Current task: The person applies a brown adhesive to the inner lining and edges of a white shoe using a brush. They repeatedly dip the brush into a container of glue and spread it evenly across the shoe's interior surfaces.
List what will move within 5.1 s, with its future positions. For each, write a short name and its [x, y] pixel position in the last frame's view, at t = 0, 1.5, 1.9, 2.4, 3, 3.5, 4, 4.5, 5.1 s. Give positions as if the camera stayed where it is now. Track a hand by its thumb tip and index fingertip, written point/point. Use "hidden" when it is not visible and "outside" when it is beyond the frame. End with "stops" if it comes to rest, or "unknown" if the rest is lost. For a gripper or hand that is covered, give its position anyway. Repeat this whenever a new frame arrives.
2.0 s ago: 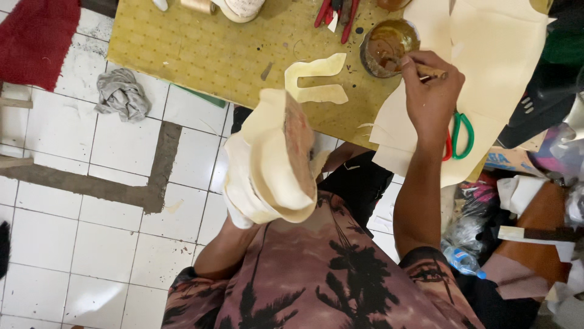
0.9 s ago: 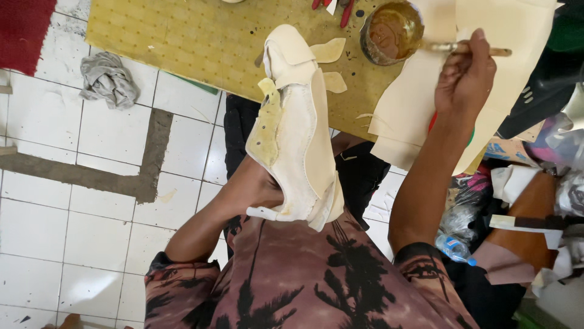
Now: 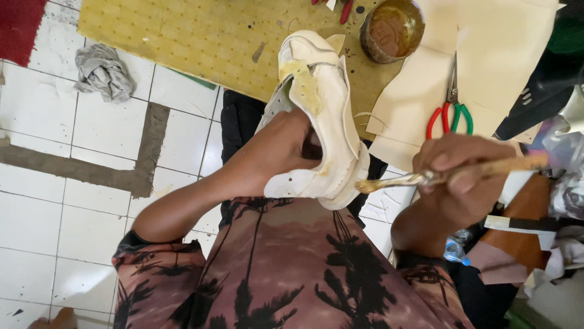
white shoe: [324, 123] [322, 112] [319, 109] [319, 106] [314, 108] [312, 105] [312, 105] [306, 106] [296, 99]
wooden-handled glue brush: [452, 174] [398, 246] [370, 250] [377, 251] [392, 244] [361, 251] [403, 226] [388, 248] [381, 245]
left hand: [329, 165]/[324, 153] [325, 160]/[314, 143] [326, 155]/[319, 127] [327, 157]/[321, 128] [324, 155]/[314, 127] [324, 151]/[312, 124] [319, 151]/[302, 145] [324, 143]/[312, 142] [296, 142]/[269, 138]
right hand: [461, 177]/[448, 166] [381, 240]/[386, 241] [355, 254]/[358, 245] [368, 249]/[369, 245] [381, 237]/[380, 237] [348, 249]/[350, 242] [392, 234]/[397, 218] [380, 244]/[378, 230] [374, 241]/[371, 233]

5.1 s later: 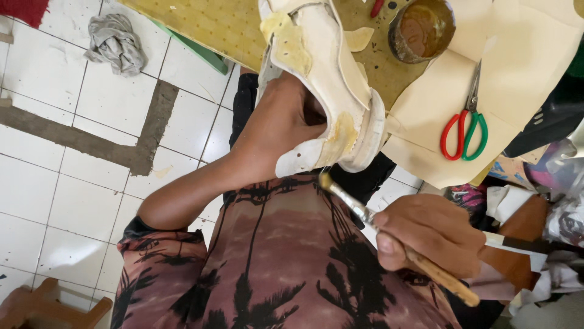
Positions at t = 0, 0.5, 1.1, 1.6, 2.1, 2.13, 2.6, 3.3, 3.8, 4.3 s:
white shoe: [327, 84] [305, 92] [279, 108] [274, 63] [308, 57] [309, 58] [347, 69] [332, 50] [320, 51] [316, 54]
wooden-handled glue brush: [399, 239] [474, 159] [425, 62] [362, 91] [413, 87] [413, 88] [458, 96] [436, 92] [423, 89] [423, 92]
left hand: [319, 129]/[296, 120] [340, 166]/[327, 149] [300, 190]/[303, 155] [290, 142]/[291, 108] [319, 148]/[315, 124] [319, 149]/[316, 127] [348, 155]/[353, 129] [344, 140]/[340, 130] [329, 133]/[337, 107] [314, 129]/[326, 75]
right hand: [392, 234]/[389, 226] [417, 199]/[433, 186] [363, 104]/[408, 83] [325, 105]/[341, 112] [341, 105]/[393, 116] [341, 104]/[394, 115] [369, 146]/[433, 120] [356, 124]/[423, 116] [357, 133]/[409, 121] [349, 134]/[402, 124]

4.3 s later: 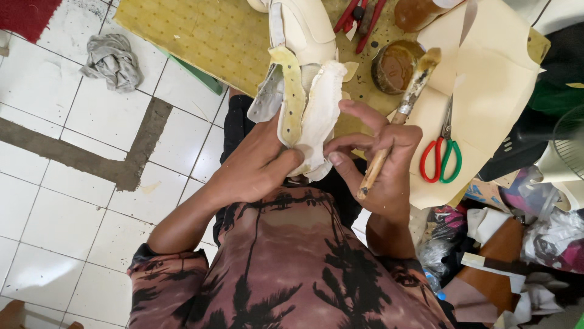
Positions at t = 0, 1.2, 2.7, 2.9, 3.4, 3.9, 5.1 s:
white shoe: [306, 87] [319, 121] [346, 148] [344, 154] [340, 161] [336, 124] [340, 126]
wooden-handled glue brush: [398, 123] [440, 92] [431, 196] [449, 180] [448, 188] [432, 232] [445, 236]
left hand: [303, 152]/[314, 105] [301, 170]/[315, 155] [323, 189]/[359, 146] [320, 196]/[364, 154] [319, 185]/[344, 174] [337, 173]/[350, 126] [337, 194]/[352, 121]
right hand: [334, 158]/[380, 151] [429, 93]/[422, 92] [411, 207]/[405, 192] [423, 193]/[418, 182] [461, 207]/[445, 187] [390, 229]/[398, 222] [406, 234]/[416, 222]

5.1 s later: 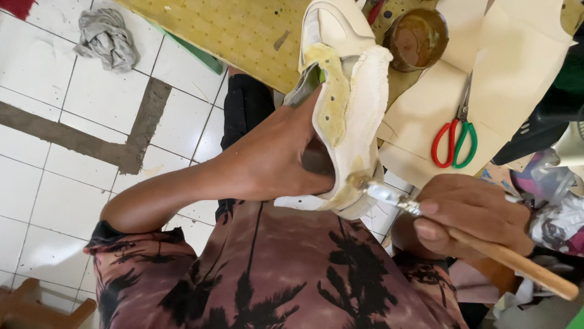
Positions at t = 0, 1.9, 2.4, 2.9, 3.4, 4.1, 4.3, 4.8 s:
white shoe: [347, 114] [332, 118] [323, 118] [320, 120] [317, 116] [309, 118] [308, 119] [321, 134]
wooden-handled glue brush: [461, 236] [463, 221] [460, 216] [463, 216] [465, 233] [458, 206] [456, 210] [443, 203]
left hand: [342, 189]/[361, 107] [333, 192]/[336, 96] [328, 187]/[319, 88] [329, 202]/[315, 108] [327, 203]/[314, 129] [327, 196]/[304, 111] [325, 197]/[305, 111] [318, 220]/[325, 120]
right hand: [417, 232]/[429, 219] [438, 218]/[458, 199] [445, 217]/[460, 200] [445, 217]/[456, 199] [437, 226]/[441, 217] [436, 210]/[457, 191] [423, 202]/[415, 204] [424, 211]/[430, 187]

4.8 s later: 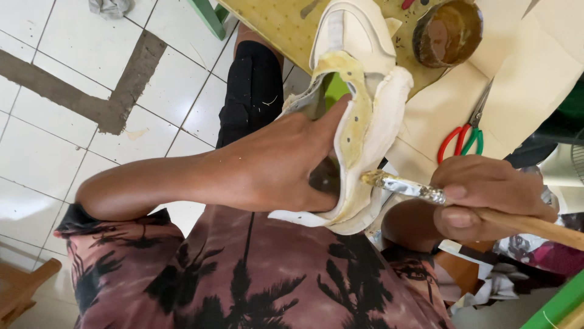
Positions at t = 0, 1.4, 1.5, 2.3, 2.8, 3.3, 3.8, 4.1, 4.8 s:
white shoe: [356, 119] [363, 126] [364, 129] [363, 122] [360, 117] [358, 114] [361, 119] [359, 115] [359, 112]
wooden-handled glue brush: [474, 209] [477, 233] [471, 218] [456, 257] [422, 272] [412, 264] [399, 266] [384, 265] [380, 268]
left hand: [337, 210]/[361, 104] [339, 215]/[366, 100] [335, 216]/[368, 107] [338, 205]/[372, 95] [340, 200]/[367, 86] [348, 191]/[368, 70] [352, 168]/[376, 99] [360, 160]/[379, 87] [359, 154]/[374, 89]
right hand: [453, 214]/[462, 191] [445, 230]/[460, 221] [444, 225]/[459, 217] [433, 264]/[422, 247] [403, 270]/[401, 253] [391, 268]/[398, 254] [388, 262]/[390, 247] [373, 266]/[379, 248] [381, 274]/[384, 265]

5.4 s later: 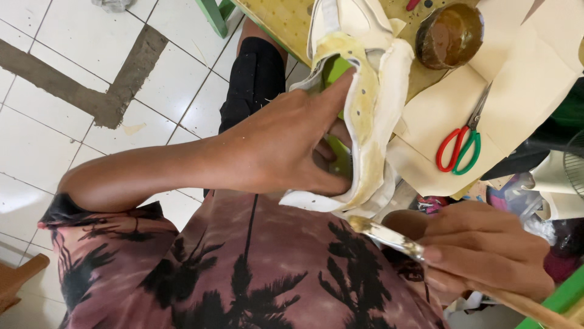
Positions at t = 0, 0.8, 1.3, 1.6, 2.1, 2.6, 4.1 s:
white shoe: [363, 105] [352, 110] [352, 110] [351, 110] [352, 110] [354, 115] [355, 105]
wooden-handled glue brush: [461, 270] [447, 265] [441, 265] [446, 265] [445, 265] [459, 250] [472, 130]
left hand: [351, 195]/[378, 90] [334, 203]/[356, 91] [333, 208]/[356, 115] [331, 209]/[356, 119] [332, 209]/[360, 106] [332, 212]/[360, 110] [320, 156]/[333, 152]
right hand: [438, 273]/[440, 256] [422, 262]/[430, 247] [420, 263]/[423, 250] [429, 267]/[432, 253] [422, 264]/[421, 248] [428, 250]/[440, 237] [379, 156]/[388, 155]

